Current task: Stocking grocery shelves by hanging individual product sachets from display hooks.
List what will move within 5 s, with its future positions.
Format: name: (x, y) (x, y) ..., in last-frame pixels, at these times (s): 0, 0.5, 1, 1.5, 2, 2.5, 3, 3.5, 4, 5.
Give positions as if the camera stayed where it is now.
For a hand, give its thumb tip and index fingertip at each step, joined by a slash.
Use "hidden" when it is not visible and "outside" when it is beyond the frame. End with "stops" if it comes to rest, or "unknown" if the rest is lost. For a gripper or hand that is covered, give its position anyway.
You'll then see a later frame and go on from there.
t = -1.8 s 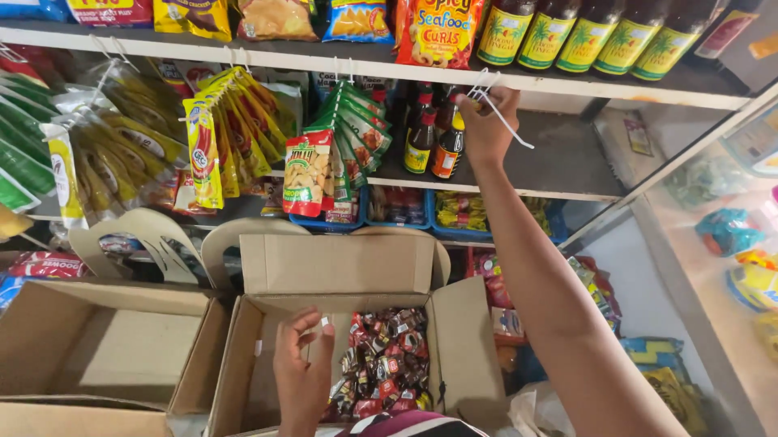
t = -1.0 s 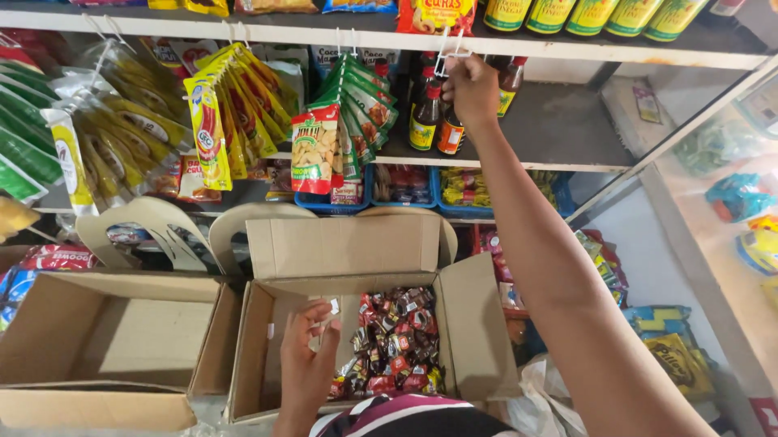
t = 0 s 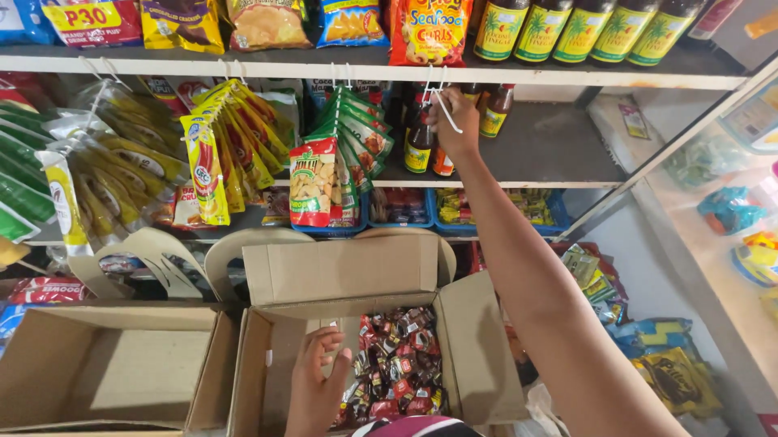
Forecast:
brown Great Taste coffee sachet: hidden hidden hidden hidden hidden (412, 355) (403, 309) (411, 264) (456, 228) (469, 172)
left hand: (344, 350)/(338, 332) (354, 348)/(348, 334) (380, 353)/(371, 346) (402, 387)/(394, 388) (402, 399)/(397, 398) (392, 387)/(386, 383) (401, 318)/(394, 287) (414, 263)/(401, 235) (449, 220)/(444, 210) (466, 166)/(460, 142)
right hand: (433, 95)/(432, 101) (455, 136)/(452, 134) (438, 319)/(438, 319) (441, 361)/(442, 358) (416, 379)/(419, 357) (413, 361)/(414, 354) (423, 320)/(428, 307) (430, 258)/(432, 247) (468, 214)/(484, 208) (482, 171)/(485, 151)

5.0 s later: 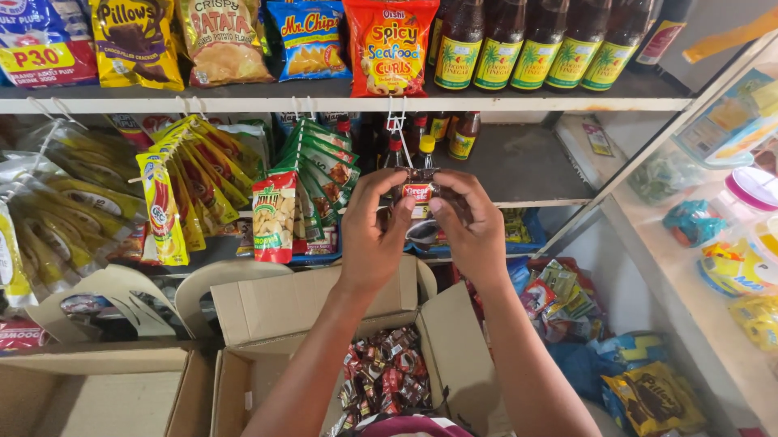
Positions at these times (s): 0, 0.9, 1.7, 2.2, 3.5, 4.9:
brown Great Taste coffee sachet: (418, 204) (402, 161) stops
left hand: (413, 198)/(406, 173) (397, 164)/(393, 130) (399, 216)/(394, 185) (389, 365)/(384, 344) outside (355, 421)/(362, 424)
right hand: (434, 201)/(436, 180) (414, 168)/(416, 133) (429, 208)/(429, 177) (410, 354)/(402, 339) outside/(382, 426) outside/(381, 430)

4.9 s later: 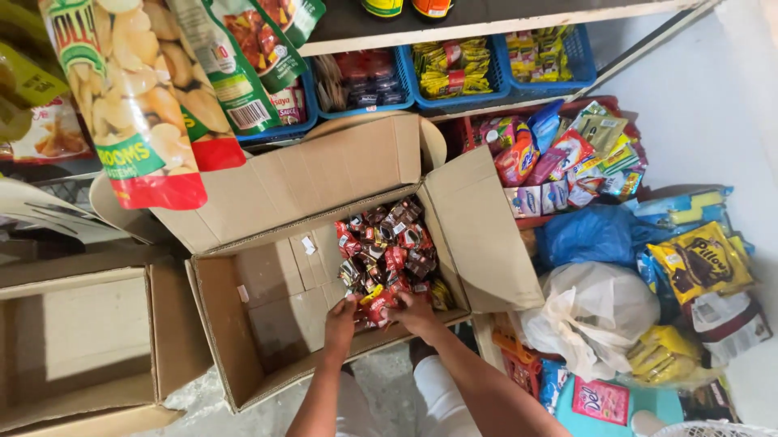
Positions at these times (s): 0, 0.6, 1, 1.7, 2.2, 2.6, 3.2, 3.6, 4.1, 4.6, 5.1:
brown Great Taste coffee sachet: hidden hidden (368, 291) (389, 298) (437, 309) (506, 259) (626, 92) (650, 21) outside outside outside
left hand: (355, 298)/(363, 299) (356, 313)/(342, 309) (363, 303)/(356, 293) (379, 311)/(375, 284) (428, 318)/(427, 290) (540, 262)/(505, 232) unknown
right hand: (383, 313)/(387, 302) (382, 303)/(381, 289) (375, 299)/(377, 281) (399, 296)/(397, 285) (452, 302)/(449, 284) (566, 209)/(552, 193) outside outside outside outside outside

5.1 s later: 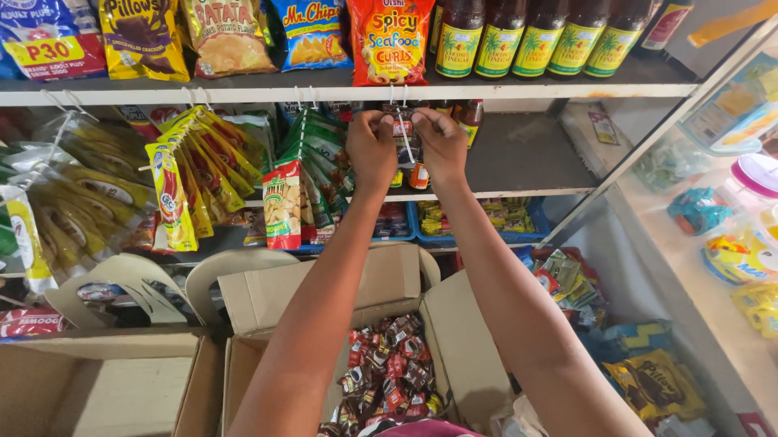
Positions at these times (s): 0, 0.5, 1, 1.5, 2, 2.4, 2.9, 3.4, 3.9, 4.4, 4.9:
brown Great Taste coffee sachet: hidden hidden hidden hidden hidden (378, 406) (388, 408) (385, 392) (400, 338) (413, 286) (422, 247)
left hand: (391, 117)/(382, 116) (386, 157)/(375, 145) (345, 385)/(343, 375) (345, 427)/(342, 418) (379, 411)/(375, 403) (380, 412)/(374, 399) (380, 403)/(371, 398) (377, 391)/(374, 380) (390, 343)/(386, 321) (404, 278)/(401, 269) (419, 222)/(417, 221)
right hand: (416, 114)/(416, 112) (432, 143)/(434, 137) (387, 358)/(387, 351) (394, 404)/(397, 398) (392, 402)/(395, 395) (375, 400)/(377, 394) (389, 404)/(395, 402) (387, 383)/(393, 371) (405, 336)/(407, 328) (425, 272)/(428, 266) (437, 227)/(436, 225)

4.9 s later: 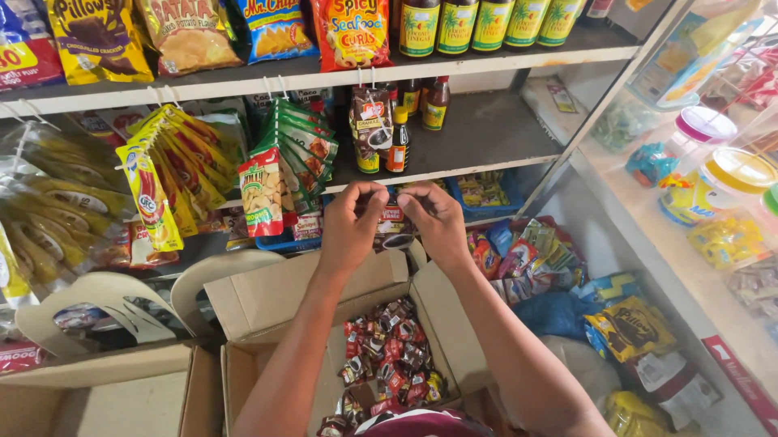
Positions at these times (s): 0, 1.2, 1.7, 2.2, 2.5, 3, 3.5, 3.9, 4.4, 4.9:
brown Great Taste coffee sachet: (393, 221) (398, 177) (394, 171) (388, 163) (378, 142) (373, 129) (368, 134) stops
left hand: (385, 194)/(384, 194) (391, 137)/(386, 135) (388, 128)/(382, 130) (382, 126)/(375, 127) (372, 113)/(364, 109) (361, 104)/(347, 97) (363, 146)/(345, 136) (367, 280)/(355, 270) (346, 329)/(338, 321) (332, 353)/(326, 344)
right hand: (403, 199)/(402, 197) (412, 140)/(408, 144) (408, 131)/(406, 134) (401, 131)/(398, 131) (390, 113)/(387, 113) (380, 97)/(381, 98) (405, 129)/(404, 127) (394, 253)/(393, 250) (389, 317)/(388, 313) (386, 337)/(385, 332)

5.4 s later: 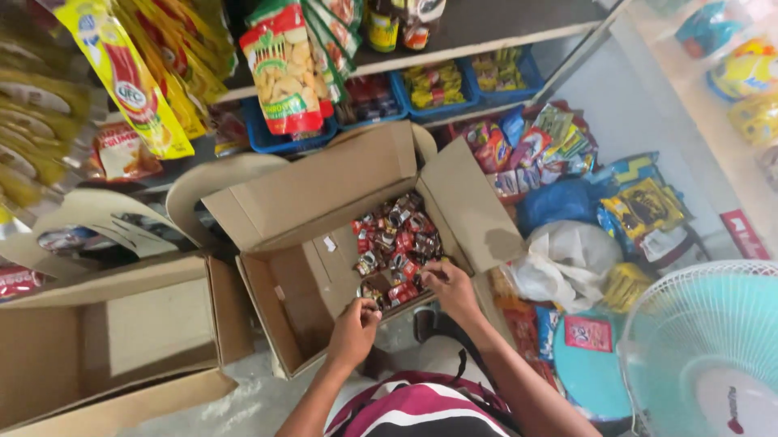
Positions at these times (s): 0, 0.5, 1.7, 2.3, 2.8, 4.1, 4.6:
brown Great Taste coffee sachet: hidden hidden (366, 295) (393, 290) (395, 273) (442, 225) (463, 213)
left hand: (378, 313)/(371, 304) (368, 335)/(358, 328) (380, 303)/(373, 293) (391, 297)/(386, 295) (400, 278)/(387, 272) (444, 257)/(434, 231) (463, 241)/(450, 217)
right hand: (425, 277)/(424, 273) (397, 308)/(401, 303) (385, 300)/(382, 294) (392, 293)/(393, 285) (399, 291)/(403, 267) (455, 248)/(451, 227) (469, 229)/(468, 221)

